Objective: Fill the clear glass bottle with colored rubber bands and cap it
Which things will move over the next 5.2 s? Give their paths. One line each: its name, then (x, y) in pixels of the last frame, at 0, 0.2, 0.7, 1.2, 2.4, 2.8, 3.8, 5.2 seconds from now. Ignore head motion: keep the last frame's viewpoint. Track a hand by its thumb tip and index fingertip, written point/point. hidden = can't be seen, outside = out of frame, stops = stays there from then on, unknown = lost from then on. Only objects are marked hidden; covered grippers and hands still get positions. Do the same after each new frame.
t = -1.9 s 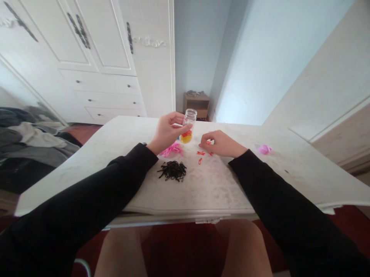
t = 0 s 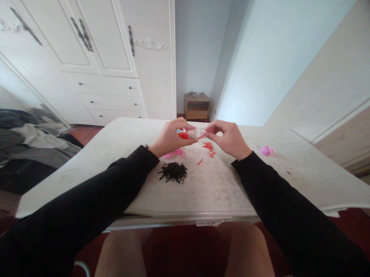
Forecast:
red rubber bands: (203, 135) (202, 134) (208, 149) (208, 145) (204, 133) (204, 135) (207, 154) (209, 126)
left hand: (197, 140)/(196, 132) (197, 140)/(196, 131) (194, 129)/(188, 125) (195, 133)/(191, 126) (198, 140)/(195, 133) (198, 140)/(195, 133) (196, 128)/(190, 123) (196, 135)/(195, 127)
right hand: (202, 133)/(205, 134) (205, 130)/(206, 134) (208, 145)/(208, 142) (210, 143)/(207, 143) (203, 131)/(205, 131) (203, 130)/(208, 128) (203, 159)/(204, 162) (208, 127)/(212, 129)

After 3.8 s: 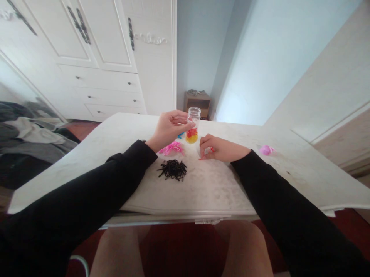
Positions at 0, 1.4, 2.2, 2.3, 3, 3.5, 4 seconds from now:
red rubber bands: (207, 152) (211, 124) (207, 132) (206, 131) (213, 152) (211, 151) (208, 130)
left hand: (197, 126)/(190, 120) (196, 133)/(196, 125) (198, 137)/(198, 129) (198, 137)/(197, 129) (193, 119)/(190, 118) (195, 126)/(194, 119) (199, 137)/(199, 130)
right hand: (203, 157)/(204, 160) (209, 125)/(213, 127) (207, 129)/(207, 129) (209, 128)/(208, 128) (212, 149)/(222, 151) (213, 152)/(212, 153) (207, 130)/(209, 130)

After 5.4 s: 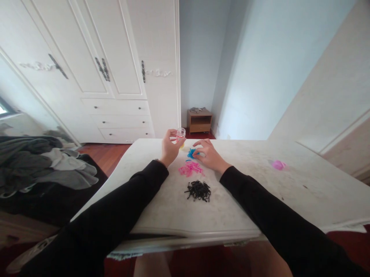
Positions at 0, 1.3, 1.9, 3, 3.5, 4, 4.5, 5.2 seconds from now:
clear glass bottle: (181, 138) (182, 138) (182, 137) (187, 146) (187, 141) (183, 139) (182, 139) (186, 145)
blue rubber bands: (192, 154) (192, 153) (193, 153) (195, 147) (195, 154) (195, 154) (194, 153) (194, 149)
left hand: (184, 138)/(178, 134) (185, 140)/(179, 134) (186, 141)/(183, 134) (191, 150)/(193, 143) (190, 145)/(189, 137) (186, 138)/(181, 133) (186, 143)/(184, 135) (189, 150)/(191, 143)
right hand: (193, 154)/(194, 157) (194, 152)/(193, 149) (197, 149)/(195, 149) (195, 145)/(196, 146) (204, 141)/(200, 139) (193, 159)/(193, 150) (197, 150)/(196, 150) (195, 147)/(195, 147)

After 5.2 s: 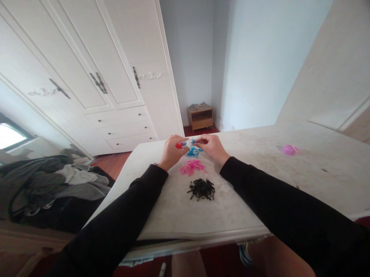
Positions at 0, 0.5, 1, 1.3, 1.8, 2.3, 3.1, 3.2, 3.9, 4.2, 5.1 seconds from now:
clear glass bottle: (184, 144) (186, 145) (185, 144) (182, 138) (179, 138) (181, 139) (183, 143) (183, 143) (184, 144) (184, 143) (180, 138)
left hand: (188, 148)/(189, 141) (191, 149)/(191, 141) (190, 147)/(189, 139) (183, 137)/(180, 132) (181, 137)/(176, 132) (184, 140)/(179, 133) (189, 147)/(188, 139) (188, 147)/(188, 139) (191, 148)/(190, 140) (190, 145)/(188, 137) (182, 138)/(177, 132)
right hand: (193, 144)/(194, 144) (193, 143)/(195, 144) (197, 141)/(197, 140) (203, 139)/(199, 136) (193, 156)/(188, 155) (195, 146)/(193, 146) (192, 141)/(191, 143) (192, 142)/(190, 143) (192, 141)/(193, 144) (195, 137)/(191, 140) (200, 148)/(201, 150)

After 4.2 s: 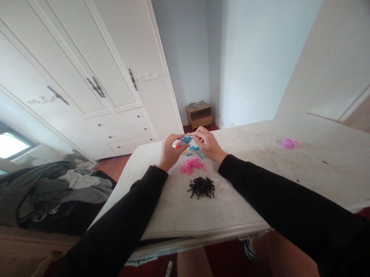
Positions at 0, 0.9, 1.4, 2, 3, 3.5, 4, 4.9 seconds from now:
blue rubber bands: (195, 151) (195, 147) (195, 138) (191, 141) (189, 139) (198, 149) stops
left hand: (189, 144)/(186, 136) (180, 138)/(175, 132) (184, 146)/(184, 138) (189, 149)/(189, 140) (189, 145)/(187, 137) (195, 150)/(193, 141) (192, 147)/(190, 139) (181, 138)/(178, 132)
right hand: (192, 136)/(189, 139) (200, 147)/(200, 149) (199, 139)/(198, 140) (192, 143)/(193, 143) (197, 140)/(192, 141) (196, 153)/(186, 150) (199, 149)/(191, 147) (199, 145)/(195, 139)

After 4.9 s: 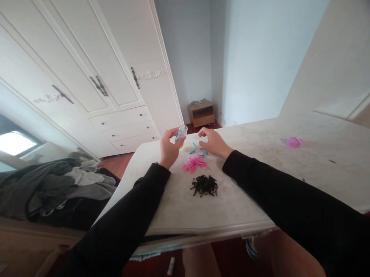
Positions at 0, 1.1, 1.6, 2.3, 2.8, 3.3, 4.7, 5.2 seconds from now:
clear glass bottle: (180, 136) (184, 141) (186, 140) (180, 138) (181, 139) (182, 139) (185, 141) (188, 141)
blue rubber bands: (198, 149) (192, 136) (190, 136) (203, 152) (203, 150) (208, 149) (195, 136) (192, 138)
left hand: (184, 137)/(181, 130) (188, 145)/(188, 138) (191, 143)/(189, 135) (181, 135)/(177, 131) (184, 136)/(178, 131) (184, 137)/(178, 132) (192, 145)/(191, 138) (193, 143)/(190, 135)
right hand: (201, 143)/(198, 138) (193, 137)/(195, 137) (192, 134)/(191, 135) (207, 155)/(203, 149) (207, 149)/(205, 151) (210, 144)/(208, 147) (199, 137)/(199, 138) (196, 132)/(196, 137)

